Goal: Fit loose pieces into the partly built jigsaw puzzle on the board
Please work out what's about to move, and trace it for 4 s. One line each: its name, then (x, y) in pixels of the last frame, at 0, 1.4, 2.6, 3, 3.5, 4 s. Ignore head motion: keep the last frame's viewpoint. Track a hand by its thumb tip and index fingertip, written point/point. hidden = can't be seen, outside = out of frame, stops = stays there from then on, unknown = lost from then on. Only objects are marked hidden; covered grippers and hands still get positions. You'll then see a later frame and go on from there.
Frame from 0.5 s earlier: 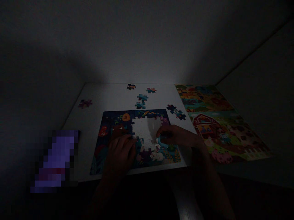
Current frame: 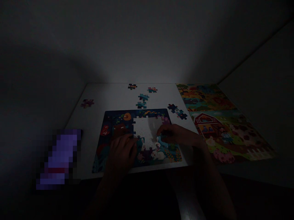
light blue jigsaw piece: (162, 141) (152, 142) (145, 141) stops
left hand: (134, 144)/(137, 140) (135, 144)/(137, 140) (134, 144)/(137, 140) (136, 148)/(141, 143) (138, 151)/(145, 146) (141, 153)/(146, 148)
right hand: (164, 141)/(157, 138) (153, 140)/(149, 138) (151, 142)/(146, 139) (151, 143)/(145, 140) (150, 144)/(144, 140) (148, 143)/(144, 140)

